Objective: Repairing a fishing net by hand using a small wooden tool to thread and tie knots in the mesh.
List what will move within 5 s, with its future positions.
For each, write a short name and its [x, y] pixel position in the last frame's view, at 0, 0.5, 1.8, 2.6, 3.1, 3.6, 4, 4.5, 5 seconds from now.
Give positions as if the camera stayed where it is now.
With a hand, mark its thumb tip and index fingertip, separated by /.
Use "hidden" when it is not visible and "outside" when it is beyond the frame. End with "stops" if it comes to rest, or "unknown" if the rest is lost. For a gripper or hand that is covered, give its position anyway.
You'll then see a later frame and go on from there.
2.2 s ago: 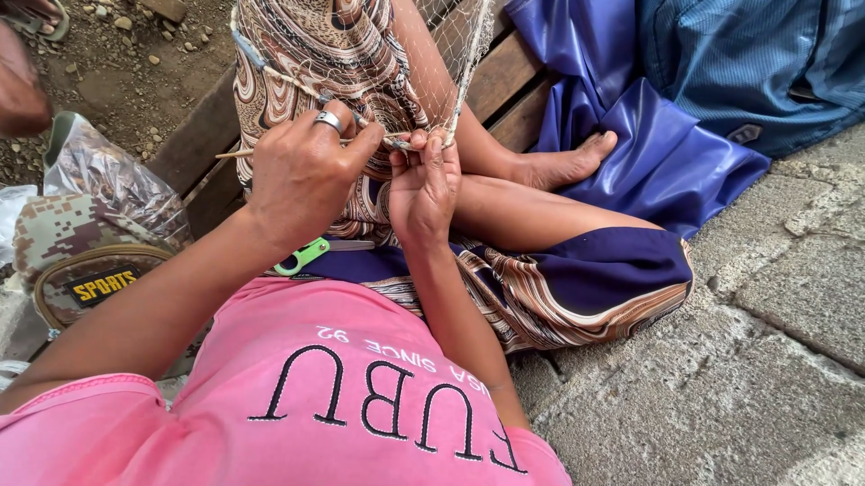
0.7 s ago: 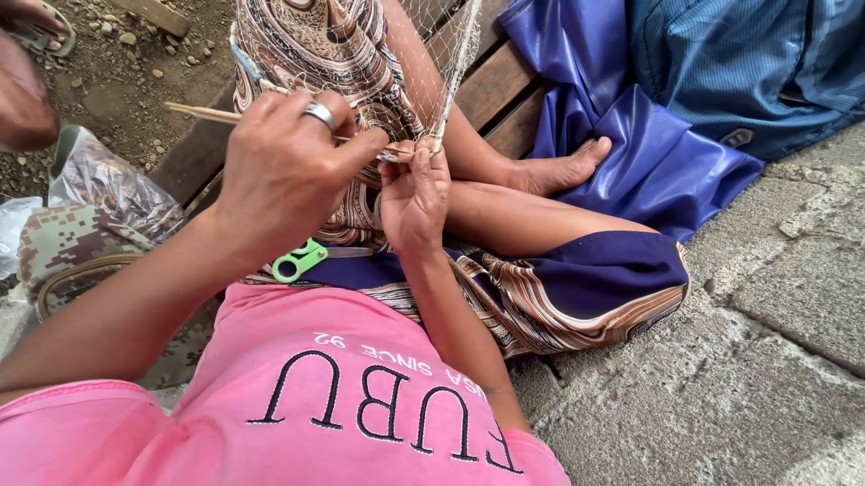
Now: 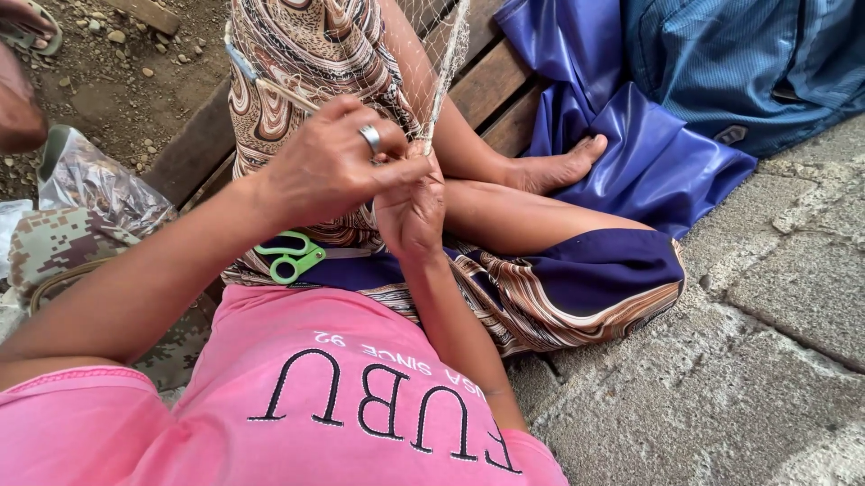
wooden netting needle: [331, 119] [430, 347] [428, 364] [277, 145] [312, 137] [366, 131] [475, 145] [338, 54] [379, 52]
white fishing net with weighted rope: [406, 81] [393, 86] [383, 90] [382, 94] [391, 97] [416, 72] [414, 30] [419, 68] [437, 40]
left hand: [404, 157]/[427, 160] [451, 360]/[453, 356] [451, 371]/[460, 373] [323, 142]/[344, 143] [359, 139]/[369, 144] [420, 167]/[421, 161] [501, 136]/[500, 143] [388, 141]/[397, 154] [464, 121]/[459, 134]
right hand: [415, 166]/[412, 163] [431, 144]/[427, 137] [423, 144]/[433, 132] [406, 153]/[422, 110] [406, 158]/[420, 112] [409, 168]/[416, 113] [422, 151]/[417, 111] [410, 156]/[402, 127] [409, 157]/[420, 150]

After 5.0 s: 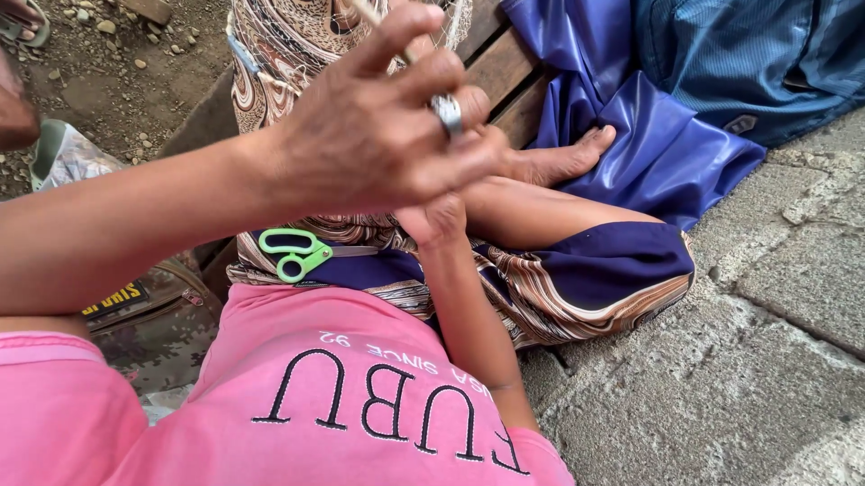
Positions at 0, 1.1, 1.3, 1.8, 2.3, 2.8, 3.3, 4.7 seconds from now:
wooden netting needle: [399, 47] [373, 50] [383, 29] [394, 53] [392, 47] [393, 52] [370, 177] [307, 272]
white fishing net with weighted rope: [446, 30] [433, 70] [439, 68] [440, 62] [443, 55] [440, 56] [380, 91] [361, 89]
left hand: [486, 119]/[480, 132] [407, 154]/[390, 165] [391, 100]/[375, 118] [407, 121]/[377, 143] [402, 121]/[372, 135] [415, 147]/[376, 147] [379, 248]/[377, 250] [334, 269]/[377, 250]
right hand: [417, 152]/[428, 144] [420, 153]/[411, 104] [410, 161]/[412, 116] [412, 161]/[415, 120] [406, 161]/[411, 129] [408, 156]/[420, 125] [392, 164]/[392, 114] [377, 172]/[382, 123]

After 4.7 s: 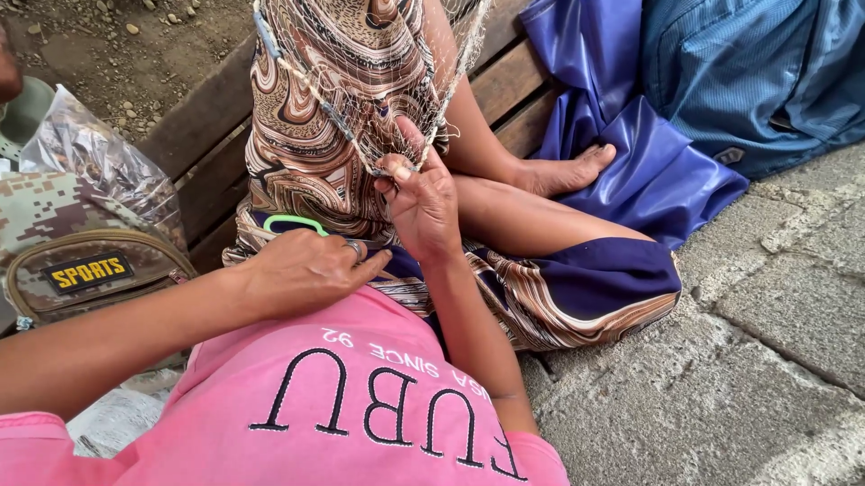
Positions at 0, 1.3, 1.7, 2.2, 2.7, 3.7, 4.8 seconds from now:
wooden netting needle: [318, 263] [335, 173] [341, 173] [396, 136] [361, 114] [416, 43] outside
white fishing net with weighted rope: [389, 88] [402, 88] [404, 87] [429, 71] [425, 72] [444, 63] [385, 76]
left hand: [346, 263]/[388, 247] [355, 170]/[383, 157] [363, 170]/[392, 157] [443, 137]/[449, 112] [396, 171]/[426, 166] [418, 92]/[429, 84] unknown
right hand: [397, 171]/[404, 123] [416, 165]/[421, 119] [418, 164]/[424, 117] [430, 164]/[433, 112] [419, 158]/[419, 111] [410, 159]/[416, 109] [404, 157]/[407, 110]

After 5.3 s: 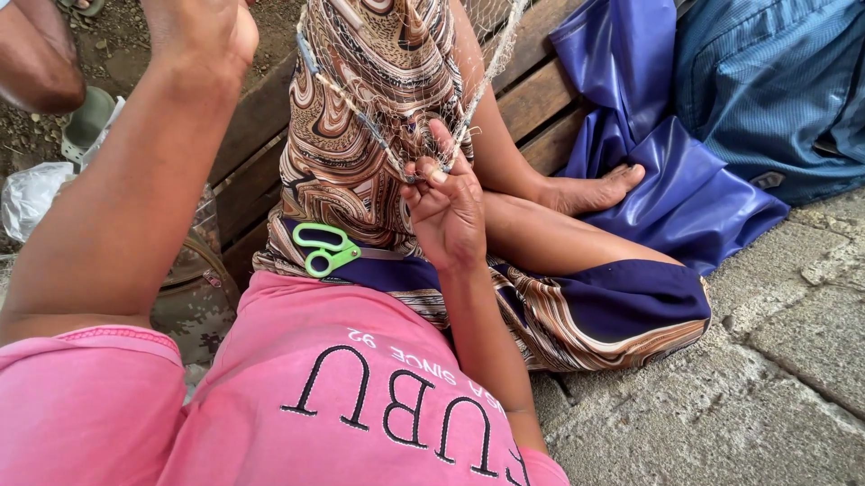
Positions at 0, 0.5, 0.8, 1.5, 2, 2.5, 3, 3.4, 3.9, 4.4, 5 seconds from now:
wooden netting needle: [409, 20] [391, 21] [339, 131] [341, 140] [357, 147] [433, 293] [278, 316] [330, 302] [322, 280] [328, 265] [402, 166]
white fishing net with weighted rope: [416, 92] [423, 98] [424, 94] [424, 93] [426, 91] [413, 94] [419, 103] [409, 109] [411, 109] [412, 106] [432, 97]
right hand: [430, 174]/[434, 126] [430, 174]/[434, 125] [430, 174]/[433, 124] [429, 173]/[432, 123] [434, 177]/[435, 124] [411, 181]/[417, 132] [416, 181]/[425, 130] [403, 193]/[418, 140] [425, 192]/[416, 157] [415, 189]/[411, 184] [424, 186]/[429, 183]

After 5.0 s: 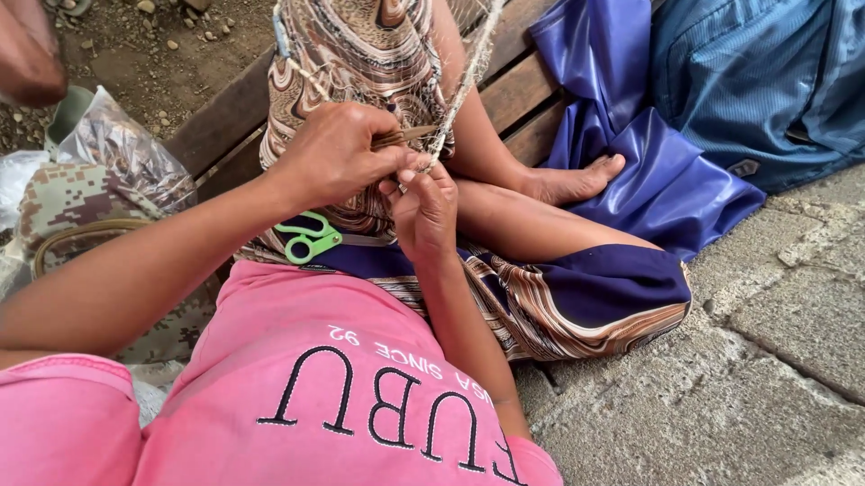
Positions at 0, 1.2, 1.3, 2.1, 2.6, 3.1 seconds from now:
wooden netting needle: [372, 142] [346, 273] [381, 291] [544, 350] [332, 147] [349, 146]
white fishing net with weighted rope: [406, 81] [404, 97] [407, 98] [417, 103] [428, 102] [424, 101]
left hand: [414, 152]/[390, 161] [390, 293]/[392, 275] [413, 317]/[424, 299] [540, 366]/[573, 362] [360, 151]/[379, 150] [381, 155]/[404, 151]
right hand: [400, 171]/[406, 169] [444, 154]/[426, 139] [437, 154]/[426, 148] [451, 162]/[446, 162] stops

